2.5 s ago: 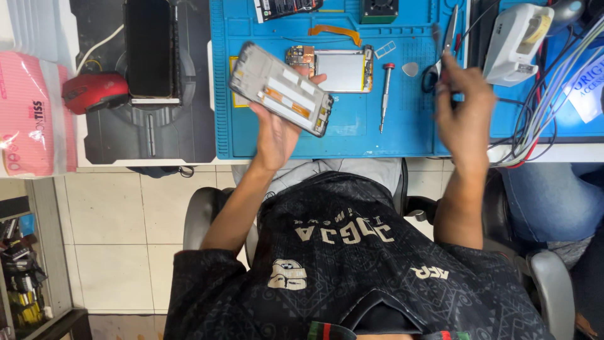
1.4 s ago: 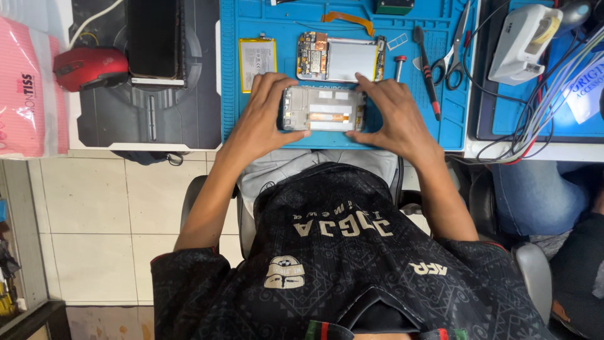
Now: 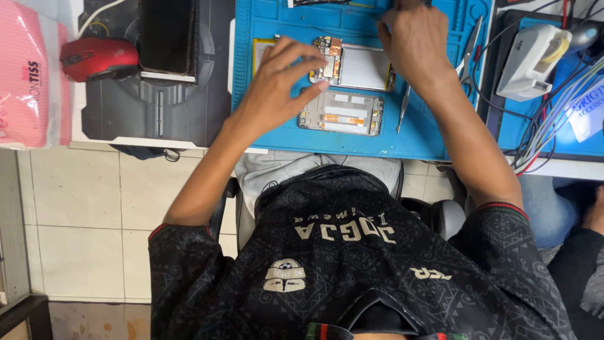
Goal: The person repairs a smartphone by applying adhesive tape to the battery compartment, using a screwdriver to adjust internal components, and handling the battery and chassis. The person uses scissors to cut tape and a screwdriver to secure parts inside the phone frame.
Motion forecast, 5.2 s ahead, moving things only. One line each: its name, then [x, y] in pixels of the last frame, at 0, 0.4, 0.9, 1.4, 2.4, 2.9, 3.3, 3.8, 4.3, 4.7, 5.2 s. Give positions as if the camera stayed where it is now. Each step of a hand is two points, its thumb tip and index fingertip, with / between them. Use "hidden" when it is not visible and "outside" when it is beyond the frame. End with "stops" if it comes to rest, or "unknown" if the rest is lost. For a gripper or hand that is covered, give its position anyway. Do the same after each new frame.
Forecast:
orange flex cable: hidden [345, 97] [352, 101] [357, 101] [363, 100] stops
left hand: [326, 87]/[324, 66] [330, 74]/[334, 61] [336, 105]/[336, 100] [334, 105]/[334, 100] [327, 112]/[344, 106] [328, 114]/[346, 107] [336, 110]/[348, 109] [345, 116]/[359, 106] [345, 118]/[359, 105] [361, 123]/[366, 104] [370, 120]/[372, 102]
right hand: [382, 29]/[387, 29] [363, 99]/[360, 91] [367, 107]/[364, 98] [379, 109]/[371, 97] [379, 108]/[374, 98] [374, 115]/[378, 104] [373, 116]/[376, 103] [374, 115]/[376, 102] [372, 115]/[377, 102] [373, 115]/[379, 102] [376, 116]/[384, 101]

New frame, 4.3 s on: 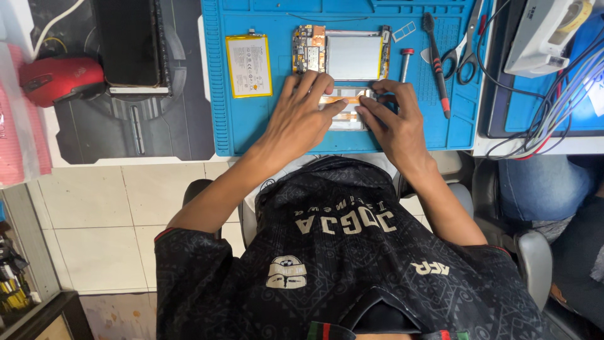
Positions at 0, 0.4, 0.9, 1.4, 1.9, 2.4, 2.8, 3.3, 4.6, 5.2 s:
left hand: [330, 116]/[344, 100] [348, 119]/[352, 98] [358, 115]/[358, 95] [355, 114]/[363, 93] [292, 88]/[307, 75] [304, 108]/[313, 98] [304, 105]/[311, 97] [308, 105]/[311, 100] [310, 103]/[312, 91] [311, 104]/[316, 95]
right hand: [359, 110]/[362, 96] [361, 110]/[365, 96] [364, 110]/[371, 93] [367, 108]/[373, 92] [366, 108]/[375, 91] [358, 113]/[366, 93] [358, 114]/[368, 95] [344, 125]/[345, 100] [353, 114]/[367, 92] [350, 114]/[367, 93]

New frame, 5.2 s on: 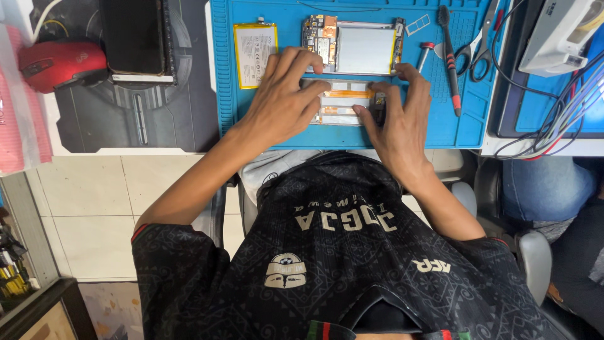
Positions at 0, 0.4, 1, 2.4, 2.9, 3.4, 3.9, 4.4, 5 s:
left hand: [317, 97]/[322, 88] [315, 99]/[320, 88] [336, 112]/[338, 95] [340, 107]/[348, 88] [337, 88]/[342, 74] [319, 73]/[323, 63] [357, 109]/[354, 99] [334, 87]/[336, 80] [321, 85]/[312, 82]
right hand: [355, 109]/[374, 87] [356, 110]/[376, 88] [356, 112]/[374, 87] [362, 107]/[371, 95] [367, 106]/[378, 92] [393, 95]/[403, 87] [360, 115]/[373, 95] stops

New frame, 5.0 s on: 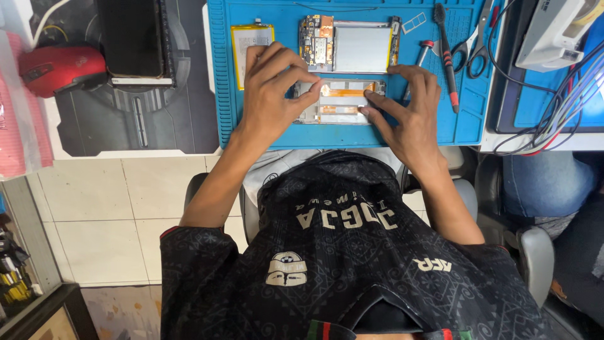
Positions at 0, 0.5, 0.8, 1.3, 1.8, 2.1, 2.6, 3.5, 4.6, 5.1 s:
orange flex cable: [348, 93] [348, 93] [364, 93] [364, 92] [347, 102] stops
yellow-edged phone battery: [250, 52] [250, 52] [250, 52] [250, 52] [250, 52] [250, 52] [250, 52] [250, 52] [260, 65] [292, 75]
silver screwdriver with red cap: [421, 59] [421, 59] [421, 59] [422, 71] [418, 89] stops
left hand: [319, 84]/[310, 81] [319, 82]/[329, 69] [348, 111]/[358, 97] [350, 114]/[359, 95] [348, 104]/[356, 89] [277, 56]/[279, 47] [215, 26]/[203, 67] [192, 48]/[142, 18] [267, 105]/[229, 9] [283, 85]/[278, 73]
right hand: [362, 113]/[369, 93] [364, 113]/[370, 93] [364, 112]/[372, 90] [374, 107]/[382, 89] [446, 51]/[448, 50] [471, 34]/[464, 44] [452, 34]/[451, 41] outside [278, 62]/[264, 7] [316, 81]/[318, 71]

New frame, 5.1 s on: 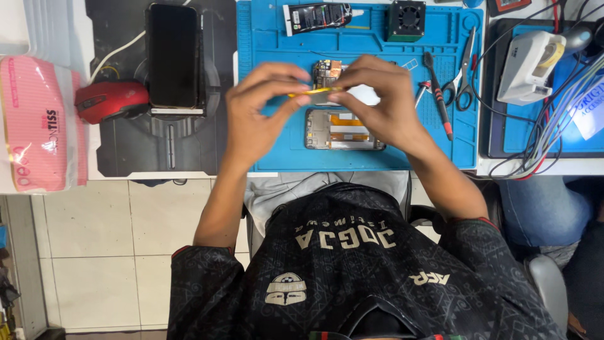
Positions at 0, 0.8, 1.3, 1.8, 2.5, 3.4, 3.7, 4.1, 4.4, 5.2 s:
yellow-edged phone battery: [314, 93] [422, 96] [441, 101] [393, 86] [372, 77] [289, 82] [285, 96] [283, 97] stops
left hand: [308, 98]/[305, 87] [402, 136]/[412, 128] [397, 147]/[411, 146] [369, 78]/[372, 52] [369, 90]/[372, 71] [297, 116]/[267, 49] [293, 125]/[269, 58] [285, 129]/[258, 70] [285, 126]/[257, 68] [286, 129]/[257, 74]
right hand: [333, 97]/[335, 88] [438, 98]/[452, 94] [469, 97]/[478, 101] [412, 101]/[423, 91] [390, 103]/[383, 95] [441, 44]/[442, 34] [553, 11]/[561, 2] unknown

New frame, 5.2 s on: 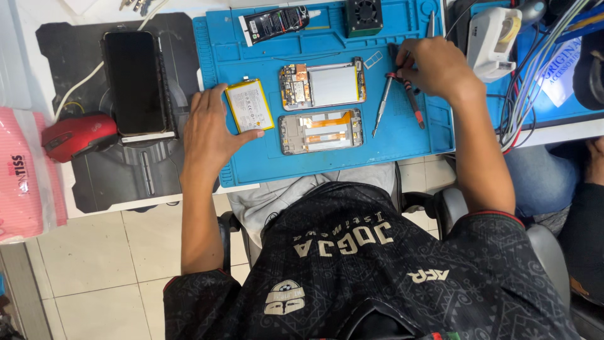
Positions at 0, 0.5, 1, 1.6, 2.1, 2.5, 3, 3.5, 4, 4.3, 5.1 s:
left hand: [260, 138]/[223, 87] [262, 139]/[225, 85] [260, 138]/[224, 84] [262, 140]/[225, 85] [263, 142]/[228, 88] [264, 140]/[228, 86] [262, 138]/[224, 81] [330, 137]/[327, 118] [341, 146]/[340, 120] stops

